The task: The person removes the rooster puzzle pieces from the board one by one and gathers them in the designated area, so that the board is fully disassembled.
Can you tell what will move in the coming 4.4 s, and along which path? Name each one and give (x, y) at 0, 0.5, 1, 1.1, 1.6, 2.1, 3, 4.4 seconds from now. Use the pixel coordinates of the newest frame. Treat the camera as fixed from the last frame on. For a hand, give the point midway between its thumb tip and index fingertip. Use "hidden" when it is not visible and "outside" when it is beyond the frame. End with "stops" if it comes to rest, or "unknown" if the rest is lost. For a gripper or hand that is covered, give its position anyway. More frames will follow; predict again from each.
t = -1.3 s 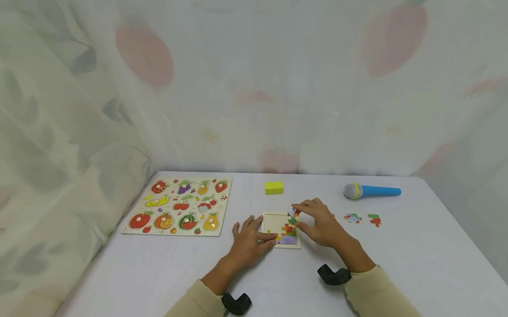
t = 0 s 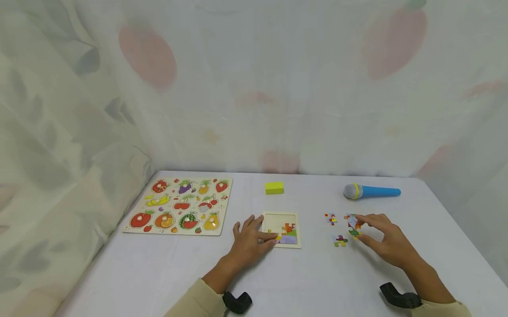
green multicolored puzzle piece: (354, 229) (356, 238) (359, 240) stops
right hand: (352, 229) (354, 235) (356, 236) (354, 234) (328, 221) (294, 217) (281, 230) (282, 226)

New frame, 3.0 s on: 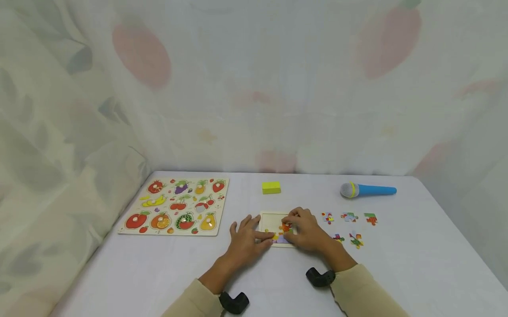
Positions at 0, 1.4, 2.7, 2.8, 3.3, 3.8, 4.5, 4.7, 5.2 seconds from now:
orange puzzle piece: (285, 227) (285, 227) (330, 213) (335, 214) (363, 222) (375, 233) (377, 241) stops
right hand: (278, 230) (279, 226) (329, 214) (334, 214) (362, 222) (374, 232) (376, 239) (375, 238) (347, 225)

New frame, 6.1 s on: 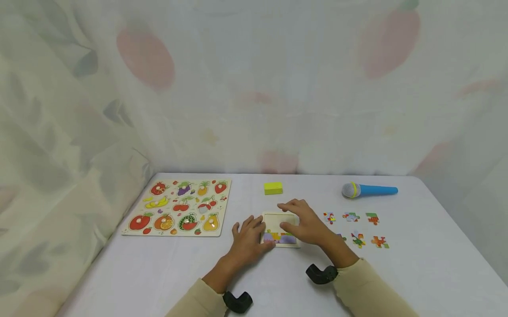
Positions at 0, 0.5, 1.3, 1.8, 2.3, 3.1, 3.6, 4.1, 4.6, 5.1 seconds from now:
purple and pink corner puzzle piece: (268, 236) (268, 236) (269, 236) (269, 236) (269, 235) (287, 223) (316, 227) (340, 246) (349, 258) (348, 263)
right hand: (273, 217) (265, 228) (266, 235) (266, 234) (263, 235) (284, 221) (315, 227) (340, 246) (348, 257) (346, 264)

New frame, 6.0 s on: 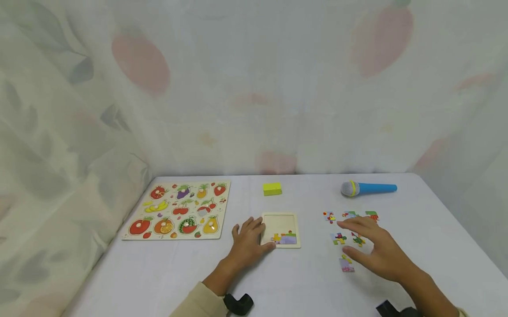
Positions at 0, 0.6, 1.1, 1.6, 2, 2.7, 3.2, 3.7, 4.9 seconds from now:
right hand: (335, 239) (286, 223) (276, 229) (276, 240) (276, 243) (281, 239) (281, 238) (282, 238) (276, 241)

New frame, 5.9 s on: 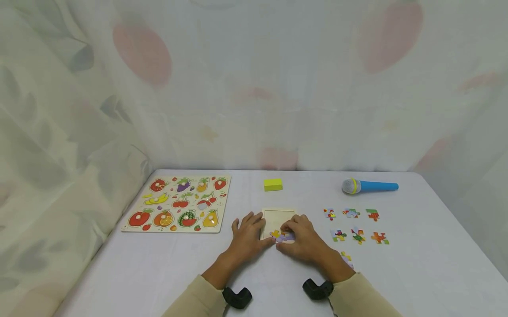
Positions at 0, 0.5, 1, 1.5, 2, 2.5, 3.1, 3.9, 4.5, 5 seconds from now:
yellow and purple puzzle piece: (278, 235) (279, 233) (285, 227) (307, 228) (337, 233) (358, 245) (368, 258) stops
right hand: (274, 241) (276, 237) (281, 231) (303, 232) (334, 238) (356, 249) (365, 260) (364, 257) (332, 229) (290, 220)

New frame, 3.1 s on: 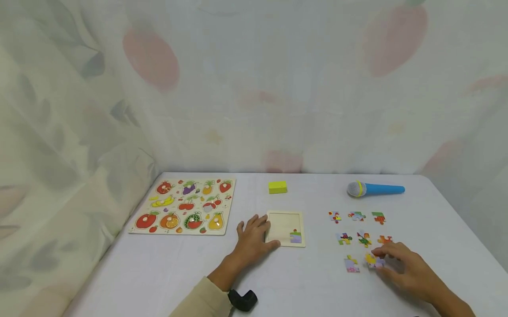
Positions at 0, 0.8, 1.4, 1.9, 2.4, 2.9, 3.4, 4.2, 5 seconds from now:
purple and green corner puzzle piece: (295, 237) (295, 237) (295, 237) (295, 237) (295, 237) (296, 236) (296, 236) (295, 236) (312, 233)
right hand: (371, 264) (370, 261) (337, 232) (295, 222) (288, 228) (287, 235) (287, 237) (289, 237) (308, 233)

